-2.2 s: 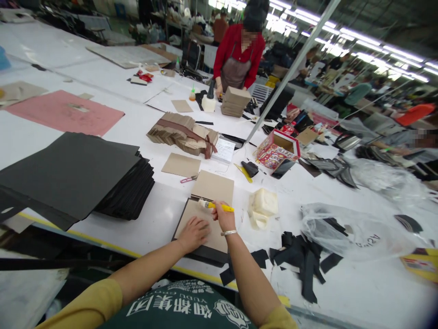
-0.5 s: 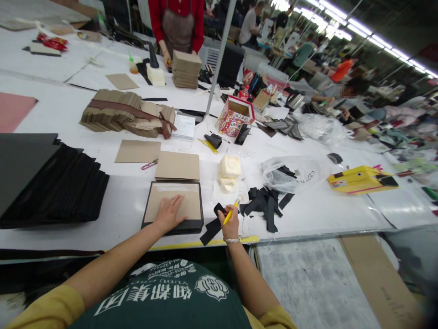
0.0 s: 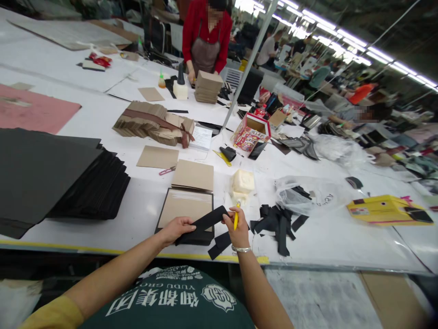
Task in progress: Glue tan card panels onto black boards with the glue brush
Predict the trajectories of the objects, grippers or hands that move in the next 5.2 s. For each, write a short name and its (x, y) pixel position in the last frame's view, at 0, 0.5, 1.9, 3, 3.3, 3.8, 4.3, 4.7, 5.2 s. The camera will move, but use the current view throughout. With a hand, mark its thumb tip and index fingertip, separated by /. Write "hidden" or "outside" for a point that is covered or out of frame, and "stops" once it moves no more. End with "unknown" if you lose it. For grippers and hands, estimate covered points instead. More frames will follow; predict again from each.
yellow glue brush: (236, 217) (258, 223) (236, 212) (214, 198) (215, 197) (216, 196) (207, 202) (195, 200) (163, 204)
black fabric strip: (205, 222) (237, 235) (204, 209) (192, 195) (191, 194) (192, 195) (190, 195) (197, 197) (197, 197)
black board: (41, 175) (41, 175) (41, 175) (41, 175) (41, 175) (41, 175) (41, 175) (41, 175) outside
left hand: (197, 228)/(196, 228) (242, 228)/(240, 221) (189, 211)/(186, 212) (173, 190)/(170, 195) (173, 190)/(170, 196) (172, 190)/(169, 193) (180, 210)/(175, 193) (91, 206)/(72, 188) (51, 209)/(55, 197)
right hand: (226, 215)/(231, 210) (247, 222)/(252, 216) (228, 208)/(232, 205) (209, 197)/(210, 194) (210, 197)/(211, 194) (211, 197)/(214, 193) (204, 208)/(200, 201) (186, 206)/(187, 197) (151, 208)/(152, 201)

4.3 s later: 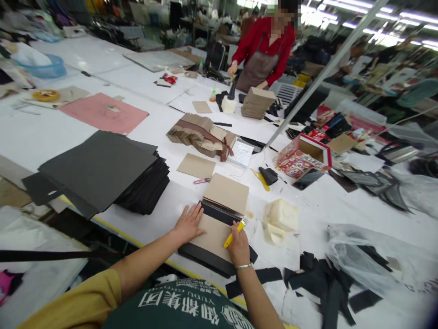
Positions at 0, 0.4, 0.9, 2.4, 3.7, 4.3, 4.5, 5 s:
yellow glue brush: (236, 231) (227, 229) (196, 229) (211, 226) (278, 264) (290, 250) (290, 255) (295, 237)
black board: (99, 166) (99, 166) (106, 168) (182, 216) (211, 238) (212, 238) (215, 240) (216, 240)
left hand: (207, 230)/(205, 210) (137, 215)/(129, 196) (110, 211)/(115, 201) (182, 218)/(168, 205) (203, 232)/(197, 218) (199, 235)/(192, 222) (206, 223)/(197, 206) (237, 216)/(233, 206)
right hand: (232, 237)/(229, 227) (215, 233)/(219, 223) (184, 230)/(187, 222) (200, 227)/(205, 225) (275, 264)/(276, 257) (286, 248)/(282, 246) (288, 253)/(284, 249) (289, 229)/(283, 232)

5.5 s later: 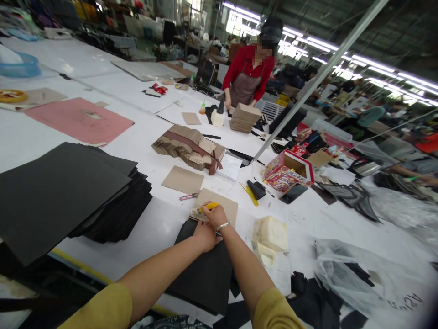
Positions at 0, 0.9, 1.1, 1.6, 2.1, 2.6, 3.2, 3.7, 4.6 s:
yellow glue brush: (207, 207) (245, 222) (248, 240) (216, 218) (218, 216) (217, 215) (247, 233) (272, 295) (231, 310)
tan card panel: (219, 207) (219, 207) (219, 207) (215, 210) (215, 210) (216, 210) (221, 210) (226, 236) (199, 257)
left hand: (223, 237)/(218, 225) (223, 235)/(216, 229) (223, 234)/(216, 230) (189, 211)/(192, 212) unknown
right hand: (204, 206)/(203, 206) (244, 222)/(241, 226) (245, 234)/(242, 237) (215, 221)/(214, 215) (215, 222)/(214, 215) (211, 218)/(214, 212) (236, 229)/(238, 222) (265, 282)/(267, 276) (226, 299)/(225, 303)

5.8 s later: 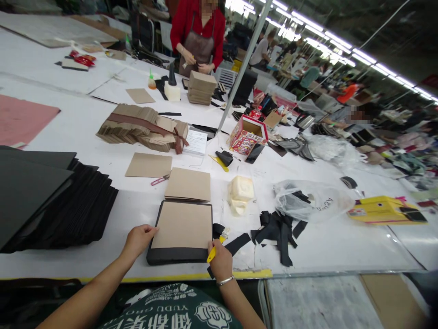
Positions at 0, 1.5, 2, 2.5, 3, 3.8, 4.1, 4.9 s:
yellow glue brush: (216, 249) (185, 207) (236, 216) (227, 236) (223, 236) (219, 213) (216, 210) (216, 209)
black fabric strip: (218, 230) (218, 230) (218, 230) (218, 230) (211, 243) (188, 214) (188, 208) (189, 207)
left hand: (158, 227)/(156, 234) (178, 243)/(180, 230) (179, 245)/(180, 233) (183, 246)/(181, 235) (212, 251)/(214, 227) (169, 211)/(166, 217) (169, 205)/(165, 213) (170, 205)/(165, 212)
right hand: (212, 243)/(212, 249) (181, 203)/(180, 207) (233, 213)/(231, 213) (226, 238)/(224, 232) (222, 242)/(217, 231) (211, 213)/(214, 210) (210, 209)/(213, 205) (210, 208)/(212, 204)

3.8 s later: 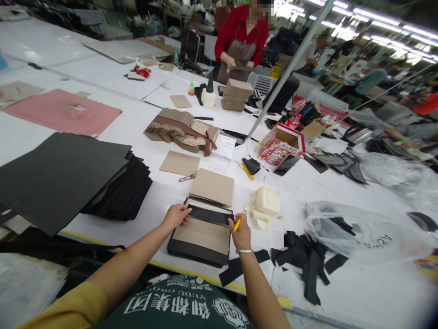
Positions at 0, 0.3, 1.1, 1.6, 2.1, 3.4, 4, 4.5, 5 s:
yellow glue brush: (240, 221) (237, 218) (236, 217) (234, 215) (222, 224) (243, 246) (237, 237) (247, 247) (255, 244)
black fabric strip: hidden hidden hidden hidden hidden (222, 228) (215, 220) (227, 231) (240, 237)
black board: (58, 175) (58, 175) (58, 175) (58, 175) (58, 175) (58, 175) (58, 175) (58, 175) (72, 173)
left hand: (193, 209)/(189, 214) (193, 203)/(188, 210) (194, 203)/(188, 209) (193, 203)/(188, 208) (198, 223)/(198, 207) (191, 230)/(189, 225) (198, 218)/(200, 214) (151, 220)/(154, 214) (67, 219)/(64, 207)
right hand: (231, 219)/(235, 217) (231, 215)/(234, 212) (231, 215)/(233, 211) (230, 215)/(233, 210) (221, 225)/(217, 218) (244, 246)/(240, 239) (234, 235)/(235, 230) (247, 248)/(244, 241) (245, 242)/(246, 233)

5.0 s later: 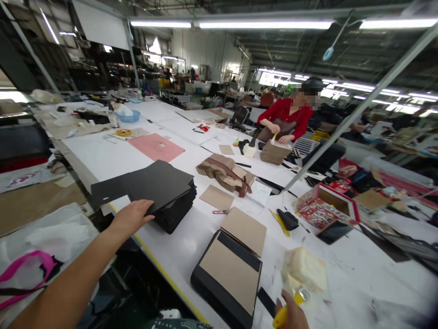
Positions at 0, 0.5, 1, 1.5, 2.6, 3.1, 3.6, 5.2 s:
yellow glue brush: (289, 308) (244, 259) (262, 286) (320, 327) (296, 265) (240, 216) (276, 229) (243, 232)
black fabric strip: (267, 302) (286, 312) stops
black board: (156, 185) (199, 234) (226, 271) (226, 272) (234, 268) stops
left hand: (155, 212)/(155, 204) (216, 295)/(231, 296) (218, 270)/(218, 246) (208, 285)/(223, 270) (256, 250)/(252, 241) (255, 248)/(249, 241) (256, 247)/(249, 243) (229, 221)/(231, 222)
right hand: (276, 300)/(278, 291) (233, 256)/(240, 254) (254, 283)/(259, 281) (319, 319)/(312, 313) (292, 258)/(288, 259) (242, 214)/(239, 214) (276, 226)/(273, 228) (237, 235)/(241, 229)

